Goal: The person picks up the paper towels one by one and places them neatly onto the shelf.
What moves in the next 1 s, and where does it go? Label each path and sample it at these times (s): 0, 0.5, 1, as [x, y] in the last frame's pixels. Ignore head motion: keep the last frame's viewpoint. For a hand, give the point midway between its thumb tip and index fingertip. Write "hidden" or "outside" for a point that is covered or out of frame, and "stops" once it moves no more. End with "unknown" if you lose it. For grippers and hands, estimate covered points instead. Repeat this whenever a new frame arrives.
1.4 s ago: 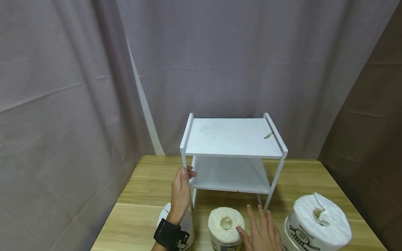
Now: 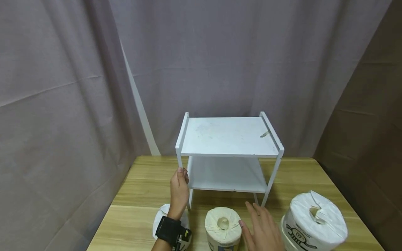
right hand: [249, 209] [259, 206] [278, 204]

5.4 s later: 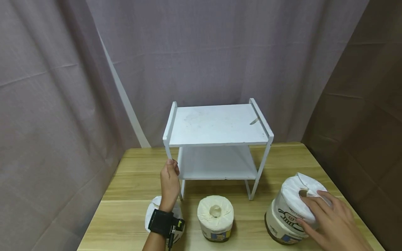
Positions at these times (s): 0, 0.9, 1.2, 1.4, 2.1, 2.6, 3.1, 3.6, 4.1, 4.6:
white paper roll with black print: [300, 204] [291, 201] [280, 197] [274, 196] [255, 187] [246, 184] [239, 181] [238, 172] [238, 165] [238, 161]
right hand: [305, 209] [295, 203] [285, 199] [276, 197] [255, 185] [246, 181] [240, 178] [240, 168] [238, 160] [235, 154]

